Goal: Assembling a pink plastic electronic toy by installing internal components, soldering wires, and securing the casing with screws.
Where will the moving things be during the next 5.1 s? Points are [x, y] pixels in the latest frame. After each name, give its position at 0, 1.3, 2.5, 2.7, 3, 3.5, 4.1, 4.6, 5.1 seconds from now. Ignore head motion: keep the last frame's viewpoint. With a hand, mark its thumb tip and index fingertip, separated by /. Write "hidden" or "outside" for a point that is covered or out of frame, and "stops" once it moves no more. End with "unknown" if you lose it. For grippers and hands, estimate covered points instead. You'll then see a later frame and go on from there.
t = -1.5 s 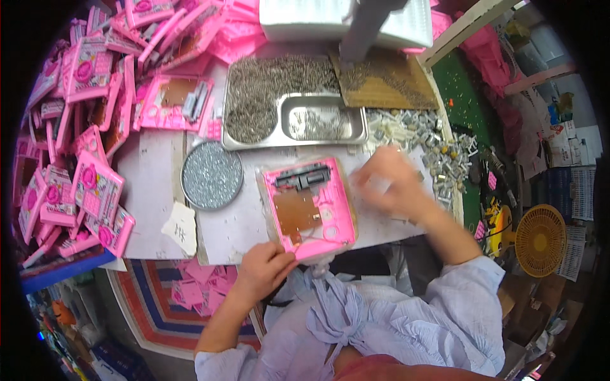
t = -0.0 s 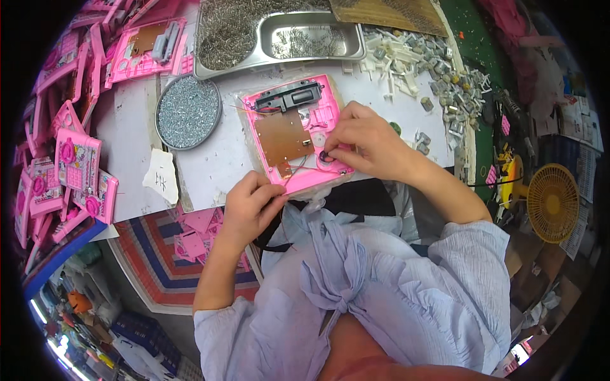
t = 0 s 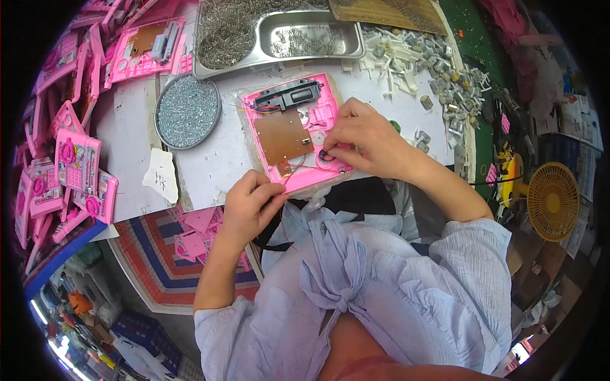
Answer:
white plastic latch: hidden [393, 128] [335, 177] [327, 177] [312, 179] hidden hidden [266, 143] [443, 151]
left hand: [283, 198]/[280, 188] [290, 35]/[283, 32] [295, 166]/[286, 161] [296, 160]/[288, 158] [289, 166]/[289, 164] [319, 165]/[313, 176] [343, 143]/[339, 151] [224, 132]/[248, 157] [246, 58]/[242, 54]
right hand: [336, 155]/[330, 147] [383, 139]/[388, 127] [353, 200]/[349, 186] [344, 196]/[335, 187] [330, 200]/[323, 188] [286, 163]/[295, 149] [280, 153]/[295, 143] [284, 166]/[273, 141] [444, 163]/[425, 138]

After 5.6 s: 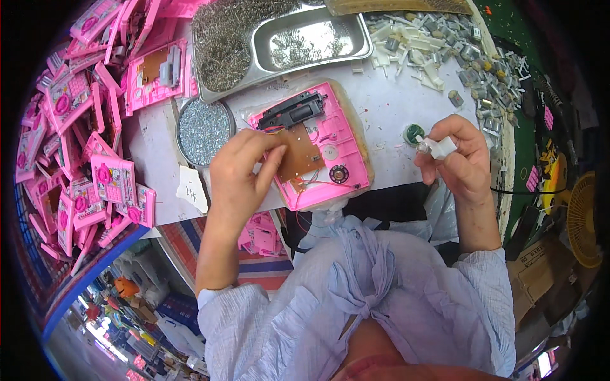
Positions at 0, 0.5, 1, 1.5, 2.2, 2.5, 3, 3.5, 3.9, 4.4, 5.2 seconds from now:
white plastic latch: [438, 147] [396, 144] [385, 141] [333, 152] [339, 151] stops
small silver motor: [456, 98] [456, 98] [456, 98] [456, 98] [456, 98] [452, 101] [424, 165] [468, 158] [484, 152] [467, 137] [422, 134]
left hand: [281, 149]/[276, 144] [322, 159]/[319, 150] [322, 149]/[317, 141] [309, 149]/[301, 145] [299, 150]/[294, 141] [319, 165]/[316, 150] [418, 175]/[418, 170] outside outside outside [355, 191]/[354, 186]
right hand: [448, 157]/[426, 131] [406, 156]/[401, 134] [397, 151]/[389, 131] [354, 156]/[347, 147] [375, 148]/[369, 130] [455, 103]/[460, 92] [435, 178]/[437, 162] [479, 185]/[478, 171] [492, 176]/[492, 165] [461, 154]/[461, 121] [426, 150]/[410, 121]

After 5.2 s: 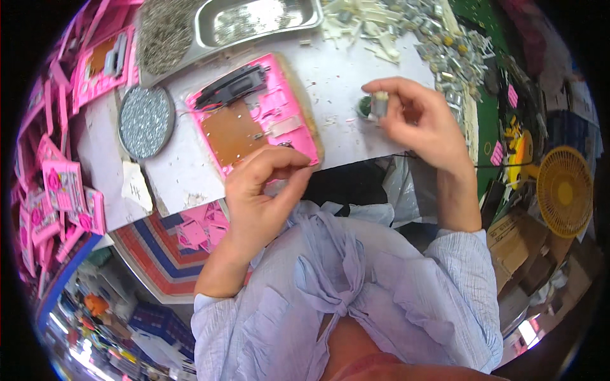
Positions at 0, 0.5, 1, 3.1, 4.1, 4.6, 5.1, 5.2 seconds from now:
small silver motor: [379, 105] [314, 149] [313, 167] hidden hidden hidden [261, 103] [260, 103]
left hand: [304, 170]/[303, 163] [307, 171]/[293, 151] [295, 171]/[287, 166] [226, 142]/[221, 136] [225, 163]/[219, 157] [216, 151]/[209, 143] [255, 109]/[258, 99] [249, 110]/[252, 102]
right hand: [384, 122]/[365, 92] [323, 173]/[295, 136] [318, 175]/[304, 156] [239, 118]/[224, 114] [229, 108]/[229, 100] [242, 107]/[233, 101] [268, 106]/[273, 98] [269, 103]/[276, 93]

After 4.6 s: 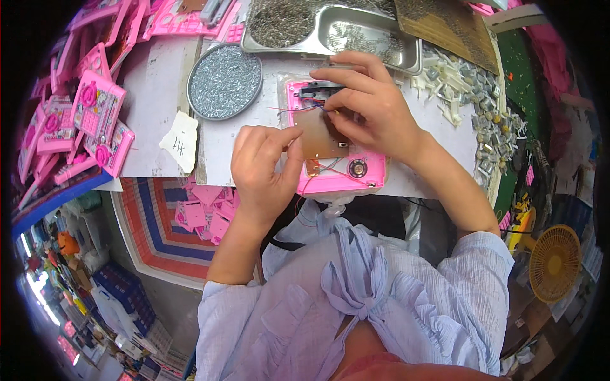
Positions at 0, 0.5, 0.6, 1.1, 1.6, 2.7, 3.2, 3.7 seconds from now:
small silver motor: hidden [354, 118] [354, 118] [358, 113] [372, 119] stops
black soldering iron: hidden hidden hidden hidden hidden [439, 184] [429, 177] [424, 179]
left hand: [296, 142]/[298, 132] [343, 121]/[347, 113] [338, 120]/[341, 114] [350, 122]/[348, 116] [334, 120]/[334, 115] [356, 128]/[354, 122] stops
right hand: [336, 114]/[333, 105] [358, 123]/[365, 118] [361, 121]/[369, 116] [366, 132]/[366, 118] [489, 164]/[495, 158] [422, 180]/[436, 166] [411, 171]/[424, 156] [406, 172]/[421, 159]

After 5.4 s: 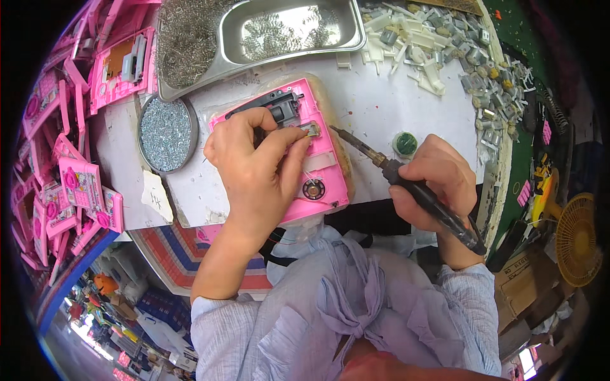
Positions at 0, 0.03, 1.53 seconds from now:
black soldering iron: [410, 186] [410, 186] [392, 185]
right hand: [389, 183]/[404, 167] [389, 183]/[404, 167] [370, 175]/[374, 165]

